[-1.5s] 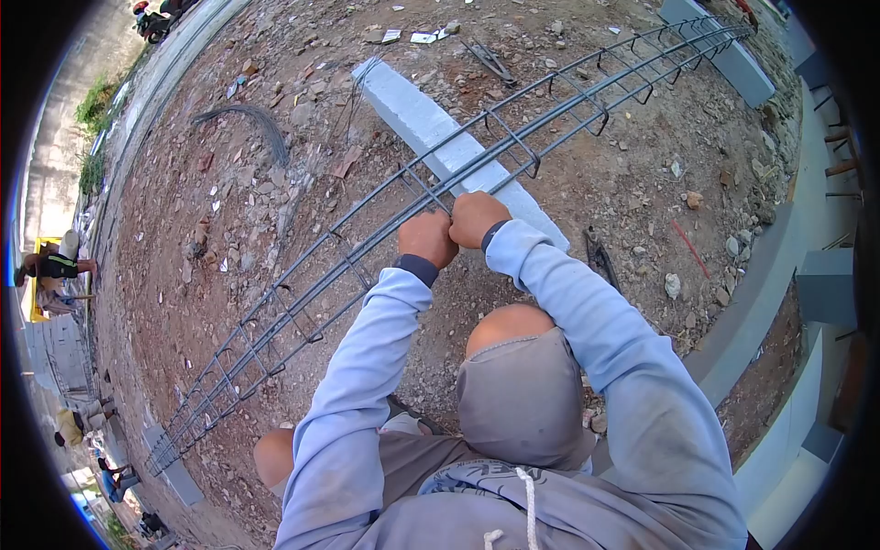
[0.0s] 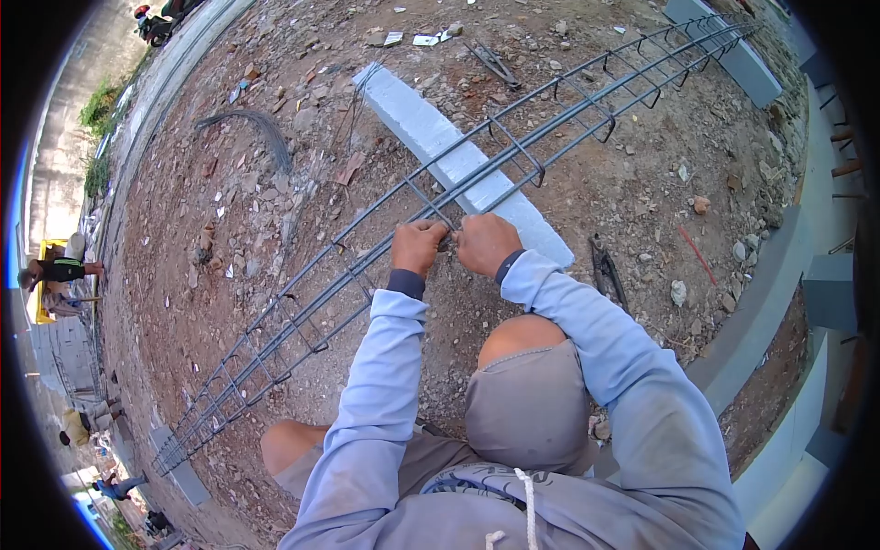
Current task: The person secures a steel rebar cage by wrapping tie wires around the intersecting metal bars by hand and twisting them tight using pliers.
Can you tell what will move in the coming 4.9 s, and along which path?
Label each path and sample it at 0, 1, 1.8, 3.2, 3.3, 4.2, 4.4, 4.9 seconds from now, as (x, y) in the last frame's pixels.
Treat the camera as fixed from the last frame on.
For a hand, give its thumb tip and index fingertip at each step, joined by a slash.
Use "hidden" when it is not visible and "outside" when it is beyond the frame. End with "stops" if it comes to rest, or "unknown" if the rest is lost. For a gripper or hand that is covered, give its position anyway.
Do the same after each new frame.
dark long-handled pliers: (605, 271) (605, 271) hidden (606, 274) (609, 267) (493, 255) (482, 256) (479, 256)
left hand: (442, 228)/(442, 230) (450, 247)/(455, 235) (444, 254)/(457, 236) (454, 258)/(448, 241) (458, 263)/(452, 251) (464, 245)/(474, 242) stops
right hand: (459, 240)/(471, 239) (461, 243)/(469, 239) (472, 233)/(474, 220) (608, 292)/(616, 288) (615, 285)/(622, 283) (565, 262)/(558, 236) (562, 258)/(552, 228) (556, 255)/(551, 236)

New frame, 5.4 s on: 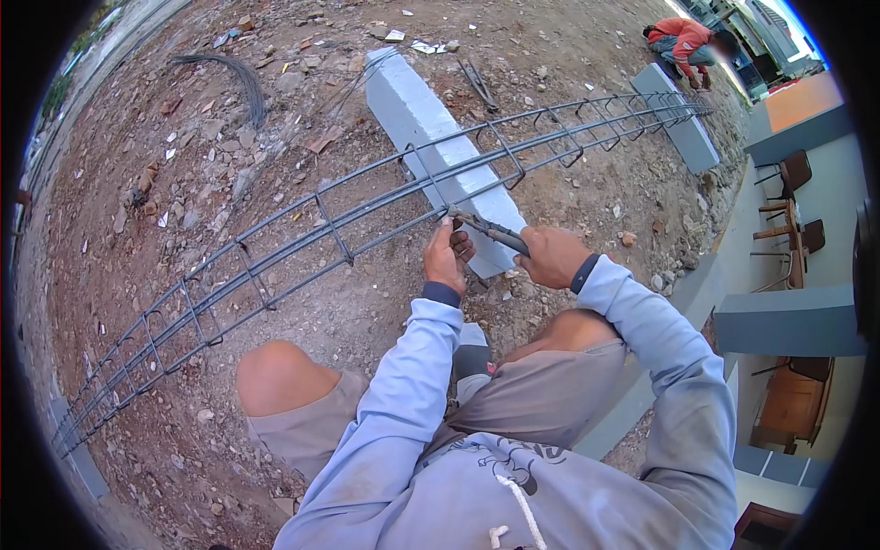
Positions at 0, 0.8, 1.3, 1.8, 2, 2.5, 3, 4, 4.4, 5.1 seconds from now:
left hand: (447, 221)/(458, 224) (480, 204)/(485, 210) (470, 211)/(495, 216) (477, 202)/(499, 206) (478, 202)/(501, 205) (475, 218)/(507, 221) (483, 202)/(503, 210) (483, 217)/(503, 215) (484, 202)/(500, 209) (480, 210)/(496, 217)
right hand: (522, 258)/(534, 249) (523, 267)/(535, 232) (516, 264)/(524, 278) (542, 257)/(549, 212) (548, 242)/(554, 210) (528, 274)/(537, 280) (544, 251)/(556, 220) (518, 277)/(532, 286) (555, 262)/(559, 229) (528, 267)/(540, 278)

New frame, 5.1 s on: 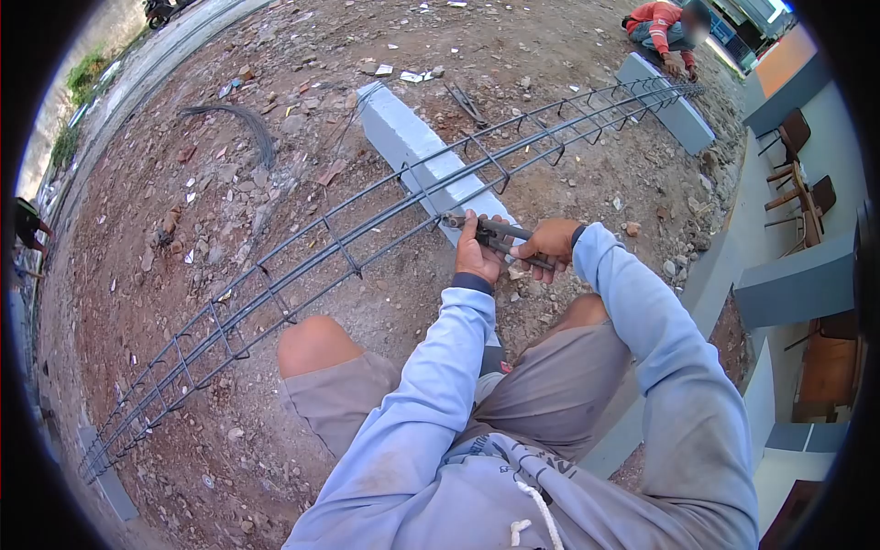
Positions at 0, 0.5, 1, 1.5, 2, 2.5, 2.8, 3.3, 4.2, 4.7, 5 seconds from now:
dark long-handled pliers: (496, 235) (494, 220) (496, 239) (494, 231) (482, 248) (445, 184) (461, 181) (463, 191) stops
thin tie wire: hidden hidden hidden hidden hidden hidden hidden (274, 216) (246, 243) (200, 224) (131, 285)
left hand: (466, 213)/(484, 218) (467, 204)/(478, 208) (464, 214)/(473, 217) (452, 217)/(468, 218) (436, 236)/(445, 236) (318, 238)/(327, 240) (317, 218)/(324, 224) (257, 199)/(252, 195) (212, 208)/(224, 209) (187, 220)/(196, 217) (145, 256)/(155, 247)
right hand: (515, 257)/(531, 268) (523, 229)/(527, 209) (513, 264)/(532, 260) (520, 252)/(530, 243) (500, 267)/(511, 273) (469, 211)/(479, 204) (467, 200)/(481, 182) (299, 231)/(294, 231) (259, 264)/(249, 257) unknown

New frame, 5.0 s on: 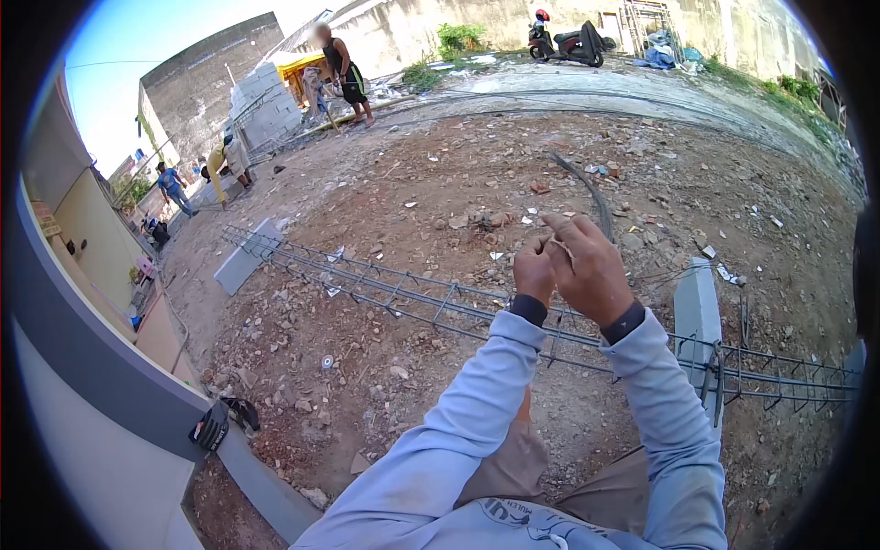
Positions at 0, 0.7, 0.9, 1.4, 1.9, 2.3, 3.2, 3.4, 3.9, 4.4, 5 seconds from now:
thin tie wire: (549, 239) (624, 274) (627, 279) (624, 277) (625, 284) (627, 284) (723, 380) (730, 376) (716, 373) hidden hidden
left hand: (552, 234)/(559, 237) (625, 260)/(625, 270) (626, 263)/(626, 273) (623, 261)/(626, 270) (625, 266)/(622, 278) (626, 263)/(626, 272) (647, 300)/(640, 309) (671, 301)/(654, 302) (654, 301)/(638, 298) (631, 323)/(619, 326) (636, 324)/(627, 327)
right hand: (557, 246)/(554, 219) (626, 290)/(618, 288) (633, 289)/(628, 286) (630, 288)/(626, 284) (631, 295)/(629, 290) (633, 293)/(629, 288) (729, 390)/(724, 384) (736, 385)/(730, 380) (724, 381)/(718, 375) (691, 379)/(687, 377) (654, 361)/(655, 356)

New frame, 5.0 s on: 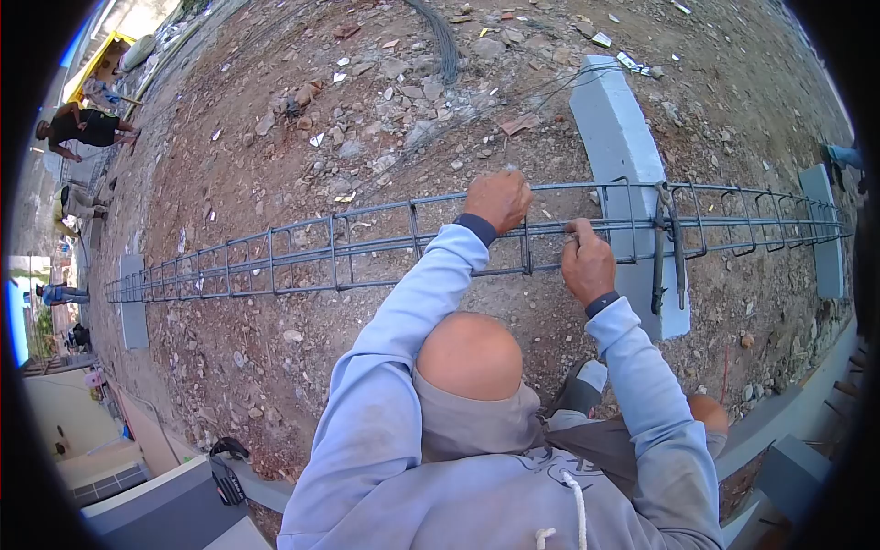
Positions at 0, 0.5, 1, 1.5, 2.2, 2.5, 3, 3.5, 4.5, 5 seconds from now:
thin tie wire: hidden hidden hidden hidden hidden hidden (723, 294) (686, 259) (701, 249) (700, 249)
left hand: (528, 187)/(516, 191) (421, 189)/(403, 200) (430, 188)/(417, 199) (422, 191)/(410, 197) (544, 166)/(525, 166) (469, 170)/(466, 182) (660, 194)/(640, 186) (710, 261)/(703, 243) (704, 256)/(706, 242) (702, 254)/(702, 242)
right hand: (573, 240)/(572, 231) (575, 243)/(573, 233) (574, 247)/(574, 238) (577, 249)/(575, 238) (661, 225)/(654, 220) (639, 239)/(630, 233) (720, 320)/(718, 312) (684, 284)/(681, 274) (701, 251)/(697, 244) (701, 258)/(698, 253)

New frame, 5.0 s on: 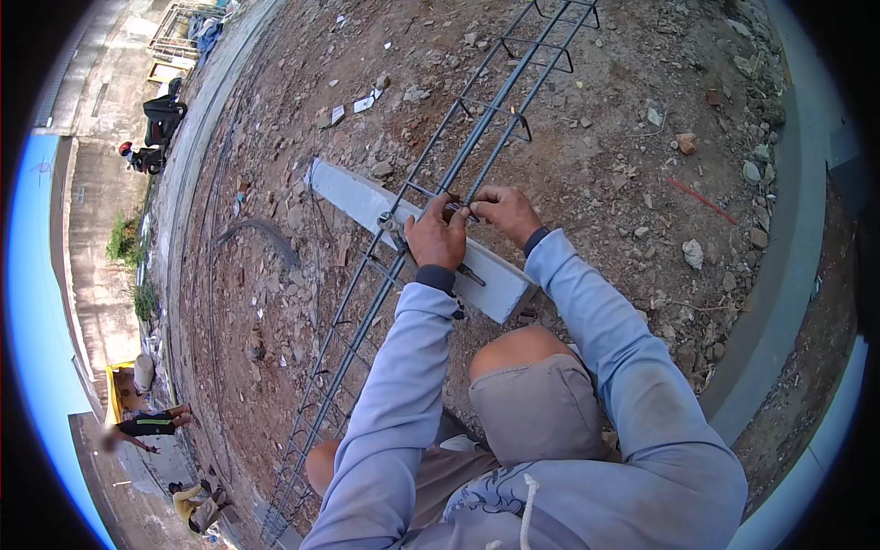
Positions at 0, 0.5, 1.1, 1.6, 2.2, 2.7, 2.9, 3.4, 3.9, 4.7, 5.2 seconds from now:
left hand: (464, 212)/(455, 202) (456, 209)/(453, 198) (453, 195)/(459, 206) (469, 224)/(457, 201) (464, 218)/(455, 198) (464, 216)/(446, 193) (461, 217)/(439, 194) (449, 214)/(425, 205) (448, 229)/(432, 209) (458, 249)/(466, 211) (451, 243)/(465, 212)
right hand: (473, 211)/(474, 206) (471, 216)/(471, 207) (479, 216)/(481, 214) (476, 218)/(479, 210) (477, 217)/(479, 210) (468, 212)/(481, 209) (466, 211)/(481, 209) (462, 209)/(481, 209) (462, 207)/(480, 209) (484, 236)/(488, 232) (475, 206)/(476, 197)

